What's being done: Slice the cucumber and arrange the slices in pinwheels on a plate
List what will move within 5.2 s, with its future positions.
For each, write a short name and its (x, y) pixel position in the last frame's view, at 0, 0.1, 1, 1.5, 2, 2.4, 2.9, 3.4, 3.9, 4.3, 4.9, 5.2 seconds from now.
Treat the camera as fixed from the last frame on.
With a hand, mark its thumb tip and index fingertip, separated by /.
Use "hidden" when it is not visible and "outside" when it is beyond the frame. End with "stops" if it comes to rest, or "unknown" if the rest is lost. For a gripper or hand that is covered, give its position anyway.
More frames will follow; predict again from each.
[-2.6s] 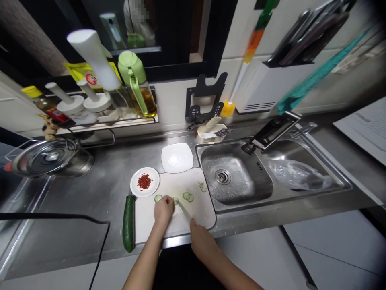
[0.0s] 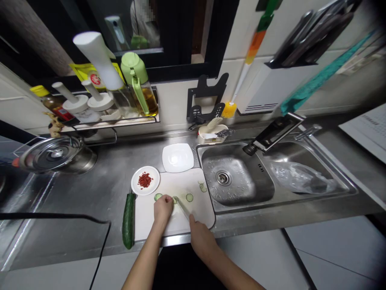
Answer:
kitchen knife with black handle: (186, 210) (184, 211) (183, 211) (188, 215) (190, 217) (197, 217) (193, 216) (185, 212) (181, 210) (180, 209) (182, 215) (183, 217)
thin cucumber slice: (176, 200) (175, 200) (175, 200) (160, 196) (158, 197) (158, 197) (158, 197) (158, 197) (158, 197) (158, 197) (158, 197) hidden
thin cucumber slice: (189, 197) (189, 197) (189, 197) (189, 197) (189, 197) (190, 197) (177, 197) (175, 201) (176, 200) (175, 201) (175, 200) (163, 197)
left hand: (170, 200)/(172, 202) (170, 200)/(172, 202) (170, 200)/(172, 202) (158, 197)/(158, 198) (179, 196)/(179, 193) (188, 197)/(188, 196) (174, 196)/(175, 198) (170, 200)/(172, 204) (171, 200)/(172, 203) (170, 200)/(172, 203) (171, 200)/(173, 203) (162, 197)/(163, 199)
right hand: (197, 229)/(191, 219) (196, 228)/(190, 220) (197, 231)/(190, 221) (204, 239)/(196, 224) (204, 239)/(195, 227) (203, 236)/(195, 229) (205, 239)/(196, 227) (201, 233)/(193, 220) (198, 229)/(191, 220) (198, 231)/(190, 220) (201, 238)/(193, 223) (203, 240)/(195, 223)

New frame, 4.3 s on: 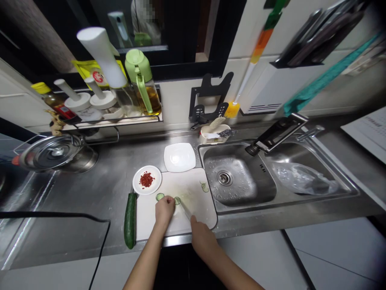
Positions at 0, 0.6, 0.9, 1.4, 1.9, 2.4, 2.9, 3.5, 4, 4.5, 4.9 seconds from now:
kitchen knife with black handle: (188, 212) (190, 218) (190, 219) (190, 221) (203, 210) (206, 195) (202, 176) stops
white square plate: (180, 157) (180, 157) (180, 157) (180, 157) (180, 157) (180, 157) (180, 157) (181, 156) (183, 167) (184, 187) (184, 189)
thin cucumber slice: (177, 201) (177, 200) (165, 197) (161, 197) stops
left hand: (172, 200)/(174, 203) (173, 200)/(175, 203) (164, 197)/(165, 199) (156, 198)/(157, 197) (156, 200)/(157, 198) (156, 200)/(157, 198) (162, 191)/(162, 187) (171, 165)/(166, 164) (172, 177)/(166, 172) (172, 200)/(165, 193) (171, 201)/(165, 195)
right hand: (200, 231)/(193, 220) (203, 238)/(195, 223) (206, 240)/(198, 223) (207, 239)/(198, 225) (208, 228)/(202, 213) (208, 213)/(204, 200) (205, 204)/(203, 195) (197, 159)/(196, 158) (201, 170)/(201, 169) (203, 191)/(203, 190) (203, 192)/(203, 191)

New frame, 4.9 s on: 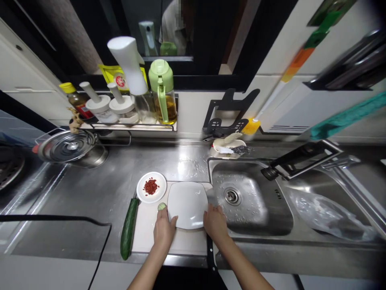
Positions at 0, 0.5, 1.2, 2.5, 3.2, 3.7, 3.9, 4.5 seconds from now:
thin cucumber slice: (162, 207) (162, 207) (163, 208) (185, 214) (187, 194) (187, 189) stops
left hand: (172, 215)/(167, 206) (164, 213)/(160, 206) (159, 209)/(160, 207) (182, 210)/(184, 214) (184, 188)/(186, 188) (184, 186)/(185, 187) (184, 186)/(185, 184) (184, 197)/(188, 189)
right hand: (208, 212)/(208, 210) (209, 214)/(208, 212) (208, 218)/(208, 212) (189, 214)/(186, 217) (192, 193)/(191, 194) (191, 192)/(190, 193) (191, 191)/(190, 193) (192, 204)/(188, 195)

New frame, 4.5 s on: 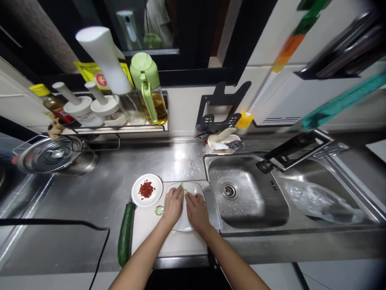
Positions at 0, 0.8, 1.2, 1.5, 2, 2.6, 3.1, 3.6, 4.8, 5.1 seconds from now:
thin cucumber slice: (159, 210) (159, 210) (159, 210) (159, 210) (160, 211) (162, 213) (180, 215) (184, 208) (184, 189) (184, 189)
left hand: (181, 197)/(185, 189) (181, 196)/(185, 188) (170, 197)/(174, 188) (153, 213)/(154, 207) (156, 214)/(158, 209) (163, 216)/(162, 217) (176, 210)/(178, 213) (183, 207)/(181, 205) (179, 191)/(181, 190) (179, 191)/(181, 189)
right hand: (190, 203)/(185, 195) (189, 205)/(184, 195) (190, 206)/(186, 197) (194, 214)/(190, 205) (194, 219)/(190, 211) (187, 218)/(181, 213) (185, 215)/(182, 216) (191, 208)/(188, 209) (188, 184)/(186, 187) (188, 184)/(186, 187)

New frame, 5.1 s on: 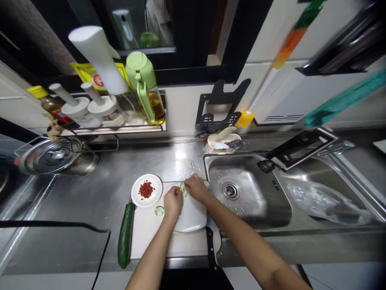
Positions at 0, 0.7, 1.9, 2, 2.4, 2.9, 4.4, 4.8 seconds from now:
thin cucumber slice: hidden hidden (160, 210) (160, 210) (160, 210) (181, 218) (198, 204) (199, 203)
left hand: (179, 192)/(181, 190) (178, 191)/(180, 191) (157, 213)/(159, 207) (157, 213)/(159, 208) (157, 213)/(158, 213) (181, 219)/(177, 219) (193, 206)/(194, 207) (193, 206)/(194, 206)
right hand: (187, 184)/(186, 188) (186, 184)/(186, 187) (192, 221)/(190, 225) (192, 222)/(190, 225) (190, 222)/(189, 227) (186, 216)/(181, 212) (203, 199)/(202, 201) (205, 200)/(205, 201)

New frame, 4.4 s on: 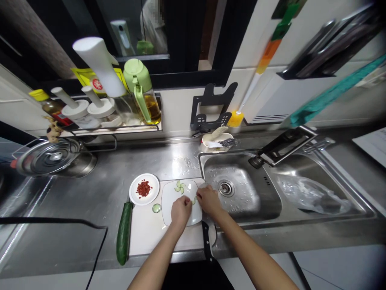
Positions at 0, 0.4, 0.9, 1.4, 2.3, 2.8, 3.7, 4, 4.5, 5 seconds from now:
thin cucumber slice: (156, 208) (156, 208) (156, 208) (156, 208) (156, 207) (157, 208) (183, 216) (189, 218) (195, 200) (195, 200)
left hand: (189, 202)/(190, 203) (189, 202)/(190, 202) (192, 212)/(195, 203) (192, 211)/(195, 202) (154, 211)/(154, 205) (155, 211)/(156, 206) (183, 216)/(182, 216) (188, 214)/(186, 213) (191, 199)/(192, 199) (190, 197)/(193, 198)
right hand: (199, 195)/(198, 197) (200, 195)/(201, 197) (201, 211)/(198, 198) (199, 211)/(198, 197) (193, 216)/(192, 219) (190, 221)/(188, 222) (188, 217)/(185, 219) (194, 218)/(190, 220) (201, 203)/(198, 204) (200, 202)/(198, 203)

